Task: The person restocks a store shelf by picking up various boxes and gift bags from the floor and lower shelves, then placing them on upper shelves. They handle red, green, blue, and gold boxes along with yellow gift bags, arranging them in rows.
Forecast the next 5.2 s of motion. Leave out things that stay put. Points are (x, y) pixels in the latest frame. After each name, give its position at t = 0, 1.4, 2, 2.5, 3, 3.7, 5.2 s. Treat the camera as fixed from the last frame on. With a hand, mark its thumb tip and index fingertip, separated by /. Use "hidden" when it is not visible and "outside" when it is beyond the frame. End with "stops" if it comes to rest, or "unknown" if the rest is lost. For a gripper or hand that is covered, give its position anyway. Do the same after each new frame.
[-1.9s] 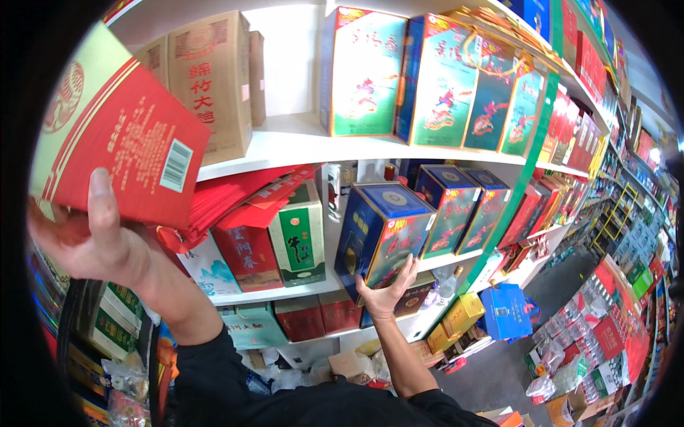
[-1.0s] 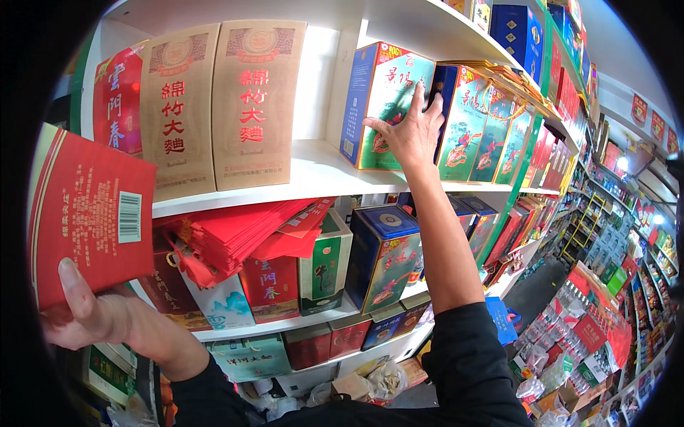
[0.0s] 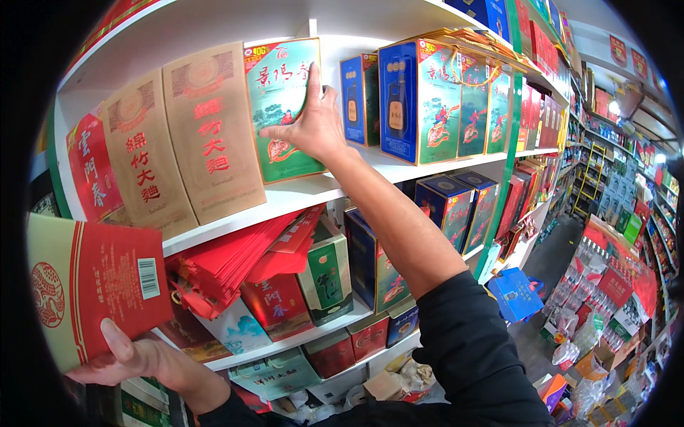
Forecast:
red and gold liquor box: (91, 286) (94, 281) (95, 292) (99, 285) (101, 284) (89, 270) (207, 105)
green and blue Jingyangchun liquor box: (374, 262) (374, 262) (374, 262) (374, 262) (386, 242) (453, 213) (383, 102)
left hand: (100, 318)/(58, 332) (109, 305)/(59, 321) (109, 315)/(57, 332) (122, 319)/(68, 335) (122, 322)/(61, 345) unknown
right hand: (267, 133)/(323, 65) (251, 102)/(314, 46) (274, 135)/(284, 105) (299, 132)/(314, 105) (364, 290)/(417, 249) (444, 292)/(491, 227) (345, 149)/(395, 111)

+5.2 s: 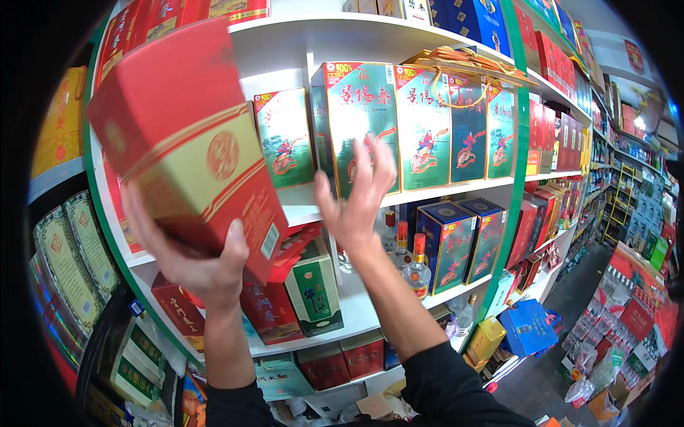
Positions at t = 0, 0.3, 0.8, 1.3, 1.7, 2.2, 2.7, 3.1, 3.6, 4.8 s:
red and gold liquor box: (192, 149) (263, 116) (275, 128) (279, 133) (292, 142) (295, 130) (290, 132) stops
left hand: (234, 220)/(135, 181) (293, 155)/(232, 101) (311, 148)/(264, 112) (307, 150)/(241, 137) (303, 167)/(253, 153) (329, 213)/(281, 177) (324, 305)/(311, 289) (342, 387)/(342, 383) (157, 311)/(146, 297) (182, 265)/(163, 227)
right hand: (321, 177)/(358, 141) (355, 256)/(366, 232) (384, 307)/(385, 295) (367, 316)/(367, 308) (360, 312)/(356, 307) (363, 307)/(358, 303) (391, 327)/(390, 326) (410, 375)/(409, 379) (306, 281)/(286, 261) (230, 218)/(236, 205)

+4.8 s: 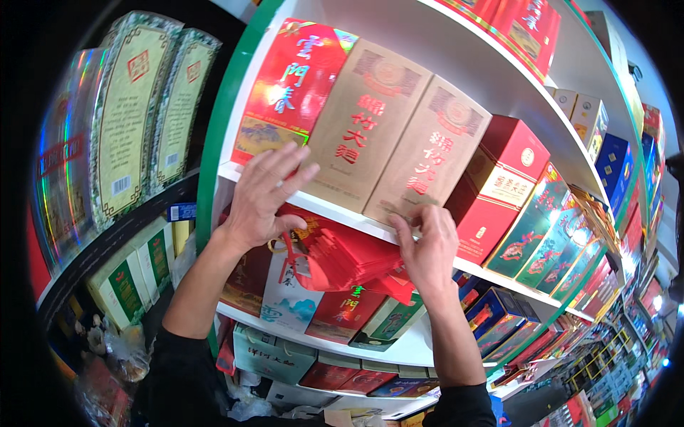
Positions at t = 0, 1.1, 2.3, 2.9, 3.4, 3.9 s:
left hand: (308, 224)/(306, 165) (306, 182)/(296, 149) unknown
right hand: (394, 216)/(415, 211) (435, 152)/(418, 155) outside outside outside outside

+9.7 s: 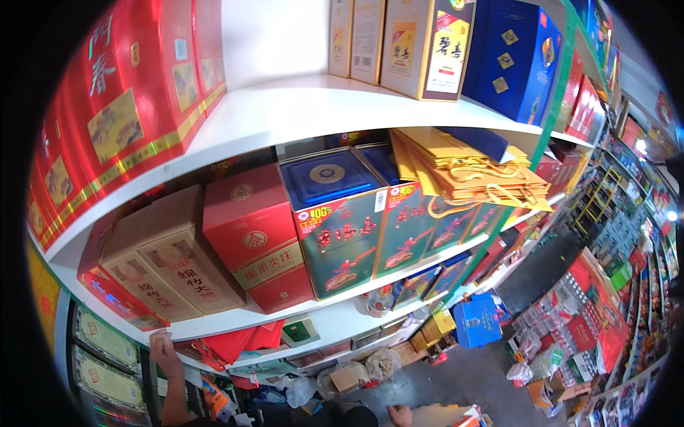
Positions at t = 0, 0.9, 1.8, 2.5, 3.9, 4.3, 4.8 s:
stack of yellow gift bags: (465, 169) (465, 169) (476, 200) (510, 269) (424, 369) (412, 377) (413, 379)
left hand: (164, 337)/(168, 338) (282, 382)/(288, 392) (329, 351)/(339, 352) (474, 253)/(486, 246) (377, 364)/(387, 367) (374, 366)/(381, 371) (392, 360)/(387, 362)
right hand: (388, 406)/(391, 409) (528, 202)/(496, 199) (528, 223)/(520, 202) (553, 354)/(545, 325) (394, 403)/(402, 394) (426, 410)/(435, 406) (414, 408)/(420, 407)

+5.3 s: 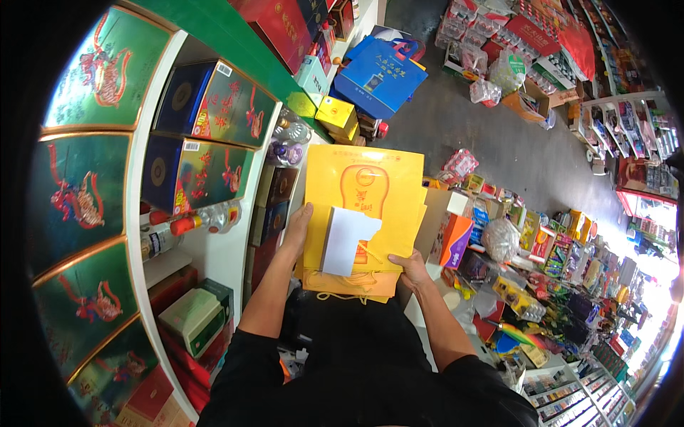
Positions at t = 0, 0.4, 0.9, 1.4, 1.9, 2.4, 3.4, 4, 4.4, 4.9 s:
stack of yellow gift bags: (361, 222) (387, 128) (363, 91) (360, 94) (357, 94) (357, 94) (357, 94) hidden hidden hidden
left hand: (307, 202)/(319, 203) (266, 233)/(263, 238) (246, 262)/(245, 267) (244, 262)/(243, 270) (253, 254)/(251, 262) (293, 240)/(306, 239) unknown
right hand: (388, 254)/(388, 239) (410, 166)/(412, 156) (395, 97)/(394, 95) (402, 100)/(396, 108) (382, 176)/(384, 181) (308, 283)/(305, 268) unknown

